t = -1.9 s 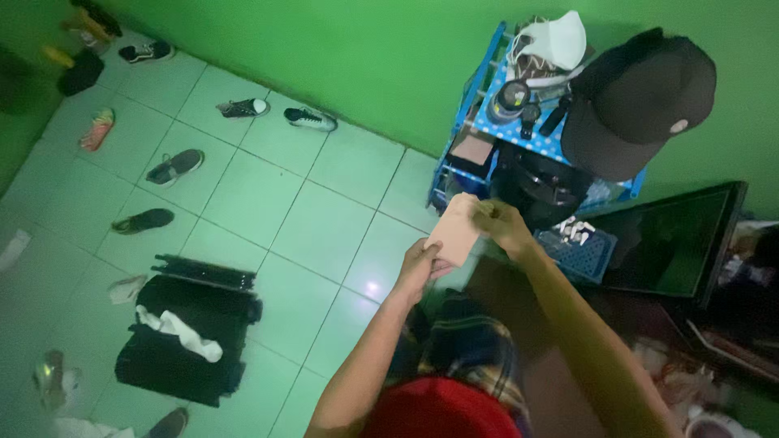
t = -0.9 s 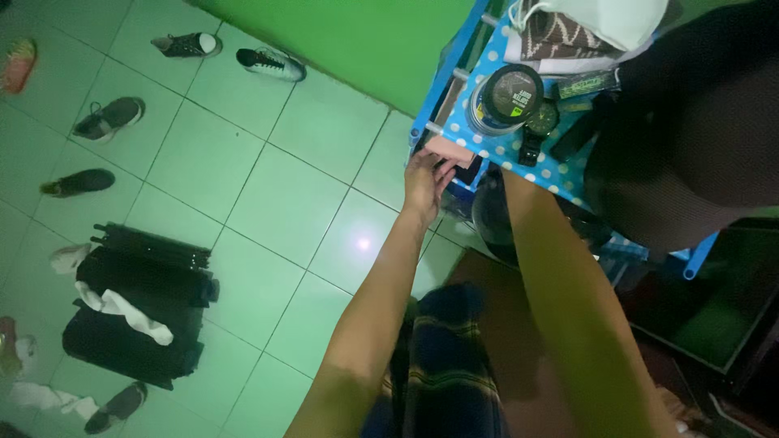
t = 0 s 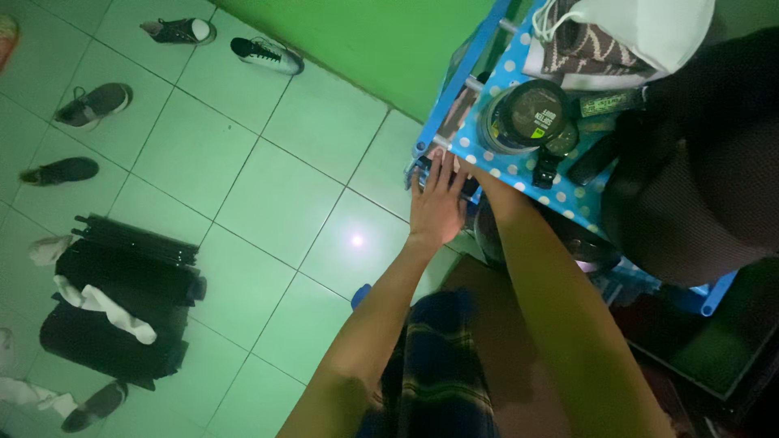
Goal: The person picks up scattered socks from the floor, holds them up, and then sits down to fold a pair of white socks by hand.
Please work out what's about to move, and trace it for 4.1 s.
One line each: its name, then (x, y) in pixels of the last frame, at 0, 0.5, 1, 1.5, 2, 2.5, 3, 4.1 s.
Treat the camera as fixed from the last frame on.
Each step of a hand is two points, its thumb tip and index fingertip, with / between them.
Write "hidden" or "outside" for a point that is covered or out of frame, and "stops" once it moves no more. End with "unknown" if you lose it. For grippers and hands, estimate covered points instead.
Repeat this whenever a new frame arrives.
left hand: (462, 203)/(463, 167) (458, 213)/(443, 163) (390, 403)/(362, 373) outside outside outside outside outside
right hand: (451, 132)/(461, 112) (436, 169)/(451, 142) (405, 386)/(396, 373) outside outside outside outside outside

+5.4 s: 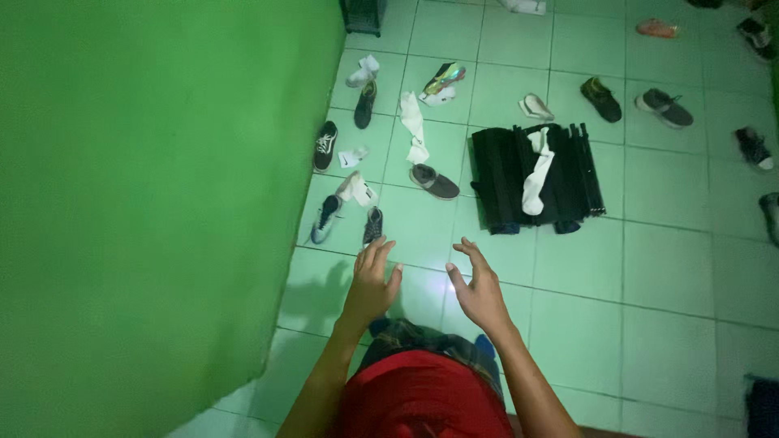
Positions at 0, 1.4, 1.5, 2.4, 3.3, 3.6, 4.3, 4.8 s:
long white sock with black lettering: (414, 128) (414, 128) (414, 128) (414, 128) (424, 123) (436, 113) (477, 111) (484, 86)
left hand: (400, 266)/(391, 241) (380, 95)/(378, 87) (378, 97)/(378, 90) (407, 151)/(404, 148) (400, 148)/(397, 148) (415, 97)/(406, 81) (466, 31)/(479, 40) outside
right hand: (447, 262)/(455, 240) (434, 122)/(444, 120) (435, 131)/(444, 130) (427, 153)/(432, 149) (433, 112)/(431, 108) (451, 62)/(445, 70) (445, 77)/(462, 68) (469, 170)/(468, 178)

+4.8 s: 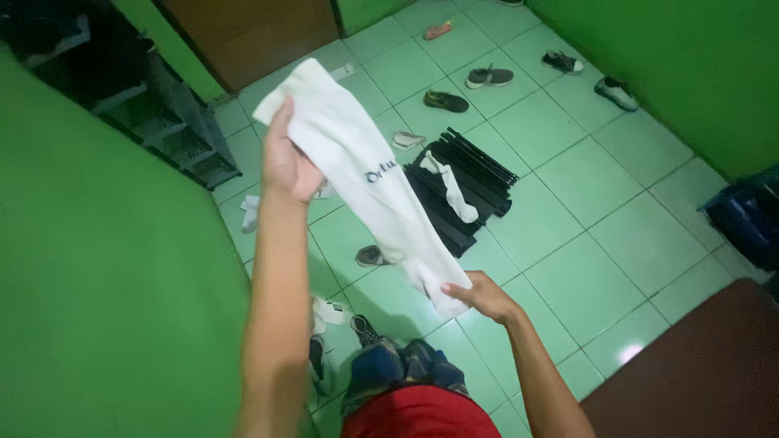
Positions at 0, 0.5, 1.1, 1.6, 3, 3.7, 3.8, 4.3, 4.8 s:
long white sock with black lettering: (371, 183) (386, 177) (348, 128) (357, 96) (377, 107) (364, 109) (368, 112) (389, 45) (397, 68)
long white sock with black lettering: (450, 186) (450, 186) (450, 186) (450, 186) (450, 186) (431, 159) (425, 161) (446, 115) (448, 144)
left hand: (288, 99)/(314, 84) (333, 107)/(354, 95) (342, 94)/(349, 95) (349, 83)/(358, 89) (367, 104)/(369, 117) (357, 100)/(361, 115) (360, 105)/(359, 118) (381, 44)/(393, 51) (416, 63)/(432, 69)
right hand: (444, 288)/(443, 288) (508, 294)/(502, 297) (478, 257)/(476, 257) (442, 205)/(439, 207) (409, 164)/(416, 166) (421, 139)/(423, 140) (425, 135)/(430, 135) (438, 77)/(461, 69) (442, 96)/(448, 90)

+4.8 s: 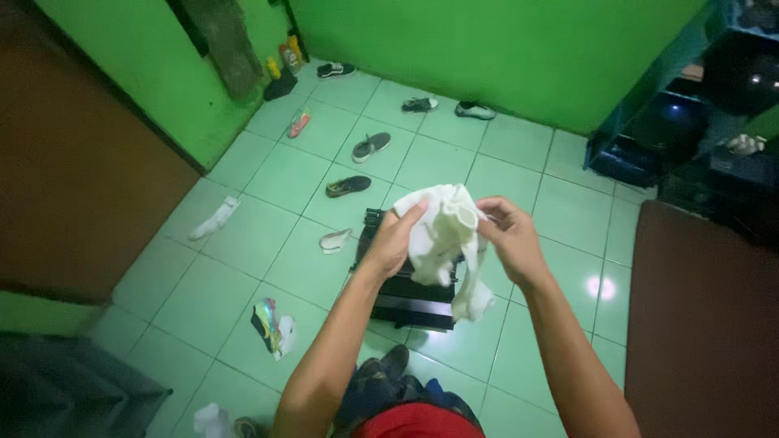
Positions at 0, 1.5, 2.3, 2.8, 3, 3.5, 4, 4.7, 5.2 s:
long white sock with black lettering: (426, 231) (446, 350) outside outside outside outside outside outside (775, 93)
long white sock with black lettering: (465, 249) (461, 302) (639, 358) (687, 387) (695, 380) (692, 303) outside outside (735, 120)
left hand: (424, 203)/(440, 199) (477, 257)/(490, 260) (679, 306)/(690, 305) (746, 293)/(771, 302) (742, 257)/(776, 266) (644, 174)/(660, 176) (684, 163)/(692, 164) (649, 159)/(643, 155) (613, 138)/(605, 135)
right hand: (475, 225)/(474, 213) (500, 269)/(509, 267) (612, 389)/(598, 350) outside/(600, 430) outside (737, 429)/(709, 412) outside outside outside/(772, 133)

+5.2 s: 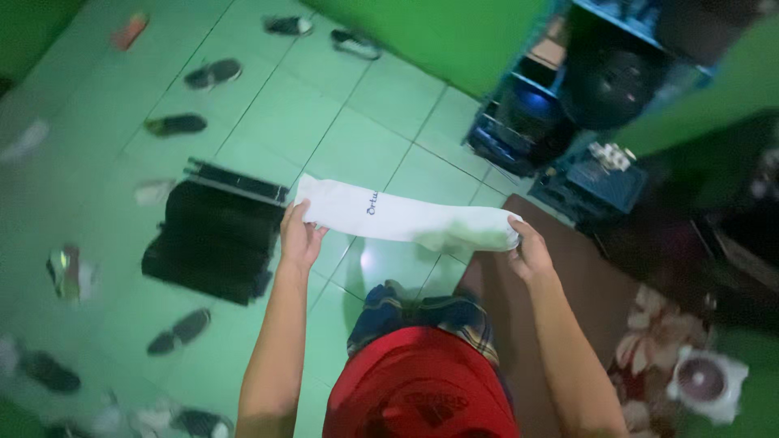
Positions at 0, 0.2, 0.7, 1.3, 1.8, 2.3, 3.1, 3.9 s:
long white sock with black lettering: (405, 219) (408, 174) (383, 192) (367, 229) (363, 211) (377, 210) (377, 210) (391, 216)
long white sock with black lettering: (408, 220) (410, 174) (384, 192) (368, 229) (365, 210) (378, 209) (378, 209) (392, 216)
left hand: (306, 202)/(309, 192) (320, 205)/(319, 196) (345, 247)/(341, 247) (338, 269)/(335, 269) (325, 256)/(311, 258) (349, 233)/(332, 230) (346, 247)/(336, 251) (345, 247)/(338, 251)
right hand: (514, 220)/(504, 216) (493, 160)/(484, 165) (427, 169)/(429, 170) (389, 193)/(389, 188) (382, 183)/(383, 171) (450, 261)/(446, 261) (414, 196)/(412, 197) (416, 189)/(416, 190)

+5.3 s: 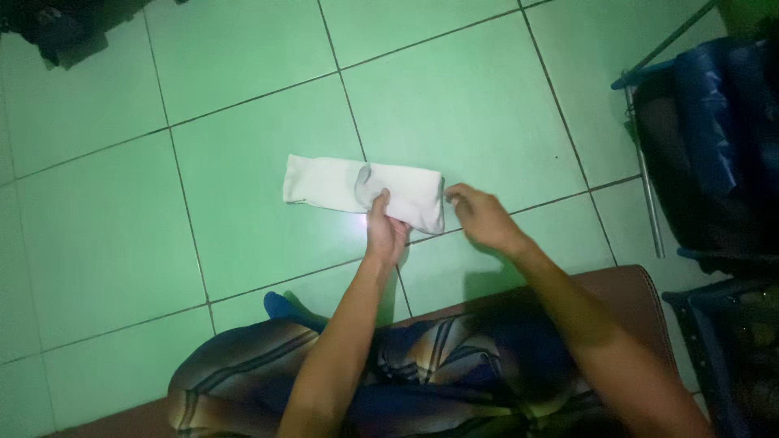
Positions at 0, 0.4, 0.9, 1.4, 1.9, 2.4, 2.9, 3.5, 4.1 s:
long white sock with black lettering: (369, 192) (370, 187) (394, 191) (415, 202) (413, 179) (386, 200) (391, 201) (390, 202) (376, 207)
long white sock with black lettering: (371, 195) (372, 190) (397, 193) (417, 204) (416, 181) (385, 196) (391, 196) (390, 198) (376, 204)
left hand: (386, 191)/(396, 179) (379, 184)/(392, 174) (463, 212)/(455, 189) (319, 184)/(285, 160) (304, 167)/(304, 158) (280, 217)/(275, 195) (280, 189)/(269, 169) (268, 191)/(261, 171) (425, 221)/(420, 189)
right hand: (456, 203)/(448, 195) (436, 239)/(452, 197) (521, 173)/(486, 166) (520, 197)/(531, 192) (542, 189)/(535, 166) (518, 224)/(513, 204) (511, 210)/(525, 197) (512, 215)/(521, 209) (497, 214)/(514, 214)

